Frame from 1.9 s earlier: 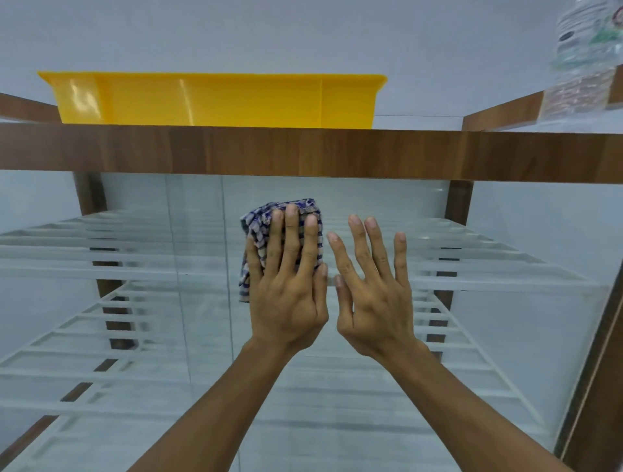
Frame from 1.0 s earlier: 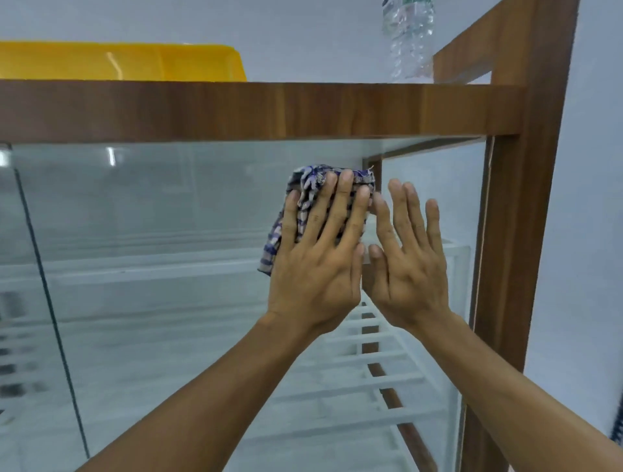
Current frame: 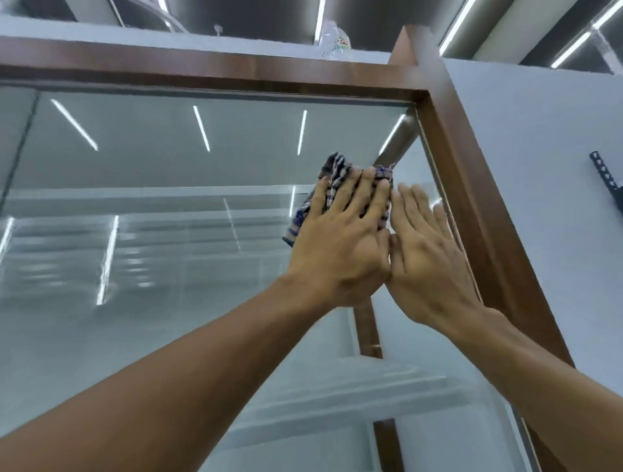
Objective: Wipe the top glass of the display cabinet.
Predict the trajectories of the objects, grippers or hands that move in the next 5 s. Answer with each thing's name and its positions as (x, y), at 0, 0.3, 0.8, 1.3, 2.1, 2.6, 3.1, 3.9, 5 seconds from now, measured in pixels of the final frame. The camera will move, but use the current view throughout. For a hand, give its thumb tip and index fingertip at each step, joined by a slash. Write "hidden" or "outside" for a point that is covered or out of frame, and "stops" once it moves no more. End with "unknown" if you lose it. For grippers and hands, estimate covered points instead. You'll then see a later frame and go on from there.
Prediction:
blue and white checkered cloth: (341, 197) (198, 224) outside (7, 267) (344, 222) (414, 255) (407, 257) (14, 273) (162, 329)
left hand: (383, 223)/(383, 172) (244, 240)/(243, 183) outside (73, 270)/(52, 204) (394, 239)/(386, 185) (472, 290)/(479, 236) (458, 284)/(456, 231) (72, 275)/(59, 211) (219, 348)/(211, 274)
right hand: (391, 230)/(397, 184) (252, 248)/(264, 196) (47, 255)/(62, 191) (89, 276)/(93, 212) (424, 270)/(432, 211) (470, 277)/(483, 221) (473, 291)/(482, 238) (85, 304)/(102, 236) (261, 342)/(264, 270)

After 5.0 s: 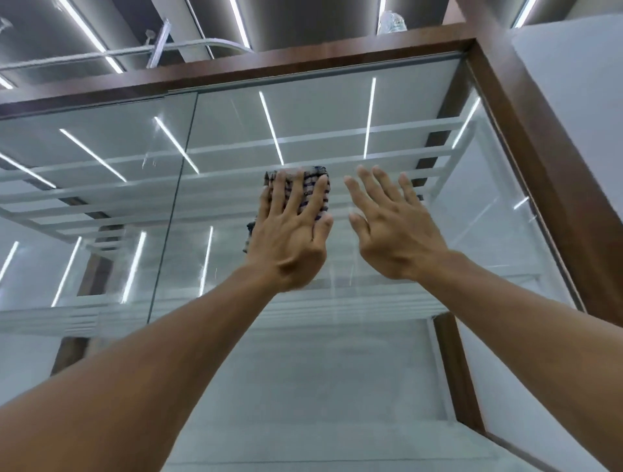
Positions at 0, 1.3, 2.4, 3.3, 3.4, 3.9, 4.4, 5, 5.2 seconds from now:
blue and white checkered cloth: (290, 202) (493, 213) (169, 225) (277, 222) (311, 219) (456, 199) (478, 244) (306, 253) (242, 257)
left hand: (325, 213)/(317, 172) (548, 244)/(551, 194) (199, 235)/(195, 193) (315, 228)/(305, 185) (349, 228)/(339, 183) (509, 215)/(497, 167) (540, 266)/(531, 215) (340, 270)/(337, 223) (273, 270)/(270, 224)
right hand: (352, 209)/(351, 171) (563, 217)/(567, 167) (237, 244)/(241, 200) (326, 234)/(323, 193) (362, 230)/(362, 188) (537, 240)/(541, 186) (547, 254)/(550, 206) (354, 265)/(361, 219) (284, 270)/(292, 224)

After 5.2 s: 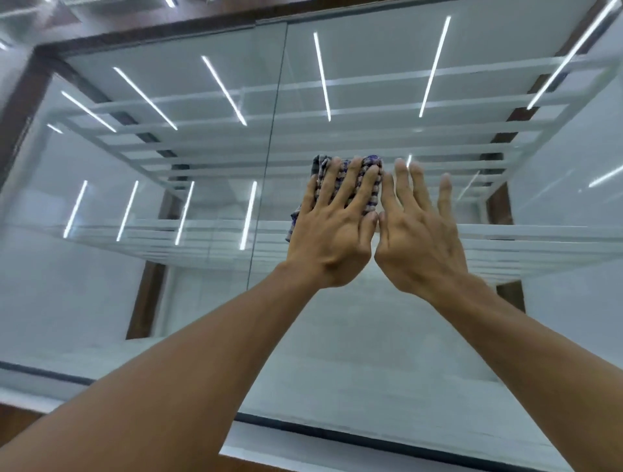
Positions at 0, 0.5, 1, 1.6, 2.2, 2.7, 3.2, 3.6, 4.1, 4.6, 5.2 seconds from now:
blue and white checkered cloth: (338, 195) (225, 232) (347, 218) (513, 201) outside outside (616, 264) (470, 247) (286, 236) (257, 267) (415, 262)
left hand: (370, 209)/(368, 164) (261, 244)/(251, 199) (382, 245)/(381, 193) (565, 230)/(565, 174) outside outside outside (517, 282)/(516, 223) (317, 256)/(314, 209) (291, 284)/(281, 234) (456, 293)/(453, 234)
right hand: (382, 210)/(391, 166) (293, 225)/(300, 182) (397, 239)/(405, 192) (614, 233)/(616, 183) outside outside outside (532, 285)/(542, 230) (325, 256)/(335, 211) (305, 284)/(310, 238) (514, 292)/(517, 238)

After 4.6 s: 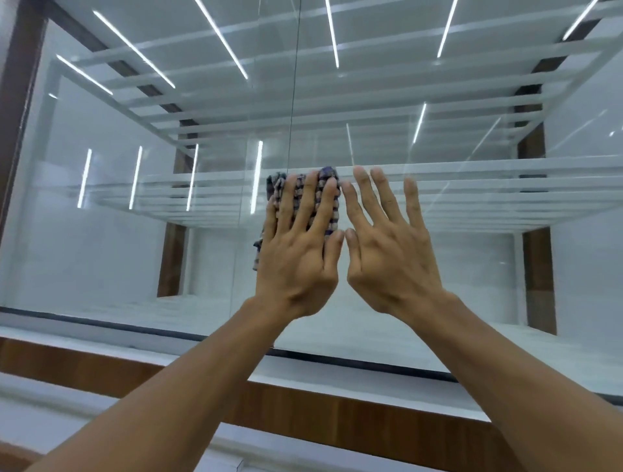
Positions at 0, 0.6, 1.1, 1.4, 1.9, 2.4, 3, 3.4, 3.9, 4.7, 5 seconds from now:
blue and white checkered cloth: (299, 212) (467, 199) outside outside outside outside outside outside (582, 302) (295, 279) (255, 263)
left hand: (335, 229)/(321, 178) (511, 229)/(512, 168) outside outside outside outside outside outside outside (322, 307)/(323, 256) (284, 285)/(277, 238)
right hand: (349, 227)/(352, 181) (576, 226)/(583, 168) outside outside outside outside outside outside outside (343, 302)/(348, 247) (300, 278)/(297, 225)

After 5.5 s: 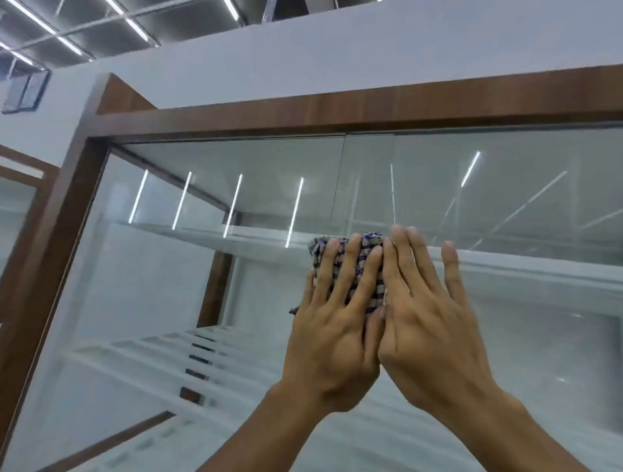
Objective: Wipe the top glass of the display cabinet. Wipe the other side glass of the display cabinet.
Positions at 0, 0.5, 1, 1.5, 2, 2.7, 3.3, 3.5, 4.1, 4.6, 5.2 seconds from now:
blue and white checkered cloth: (344, 275) (381, 166) outside outside outside outside outside outside outside outside outside
left hand: (376, 305)/(368, 249) (420, 176)/(402, 135) outside outside outside outside outside outside outside outside outside
right hand: (391, 300)/(392, 241) (442, 176)/(433, 143) outside outside outside outside outside outside outside outside outside

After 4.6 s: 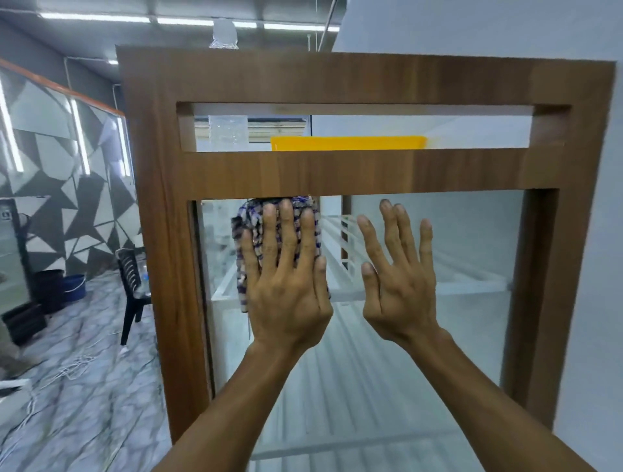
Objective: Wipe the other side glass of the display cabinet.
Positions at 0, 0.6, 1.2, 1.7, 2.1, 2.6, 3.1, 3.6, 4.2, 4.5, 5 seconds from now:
blue and white checkered cloth: (278, 248) (443, 231) (496, 226) (390, 235) (247, 242) (239, 255) (252, 262) (411, 248) (489, 278) (455, 296) (292, 302)
left hand: (313, 253)/(295, 208) (473, 245)/(477, 201) (531, 255)/(543, 210) (420, 254)/(425, 210) (286, 251)/(265, 205) (282, 257)/(239, 220) (296, 266)/(270, 222) (449, 267)/(448, 220) (524, 306)/(534, 263) (485, 315)/(495, 276) (324, 311)/(313, 272)
right hand: (370, 254)/(367, 210) (508, 254)/(544, 211) (541, 262)/(559, 224) (433, 260)/(447, 219) (317, 258)/(319, 212) (320, 265)/(323, 218) (315, 266)/(316, 220) (472, 263)/(495, 224) (545, 307)/(559, 271) (505, 308)/(530, 275) (341, 306)/(340, 263)

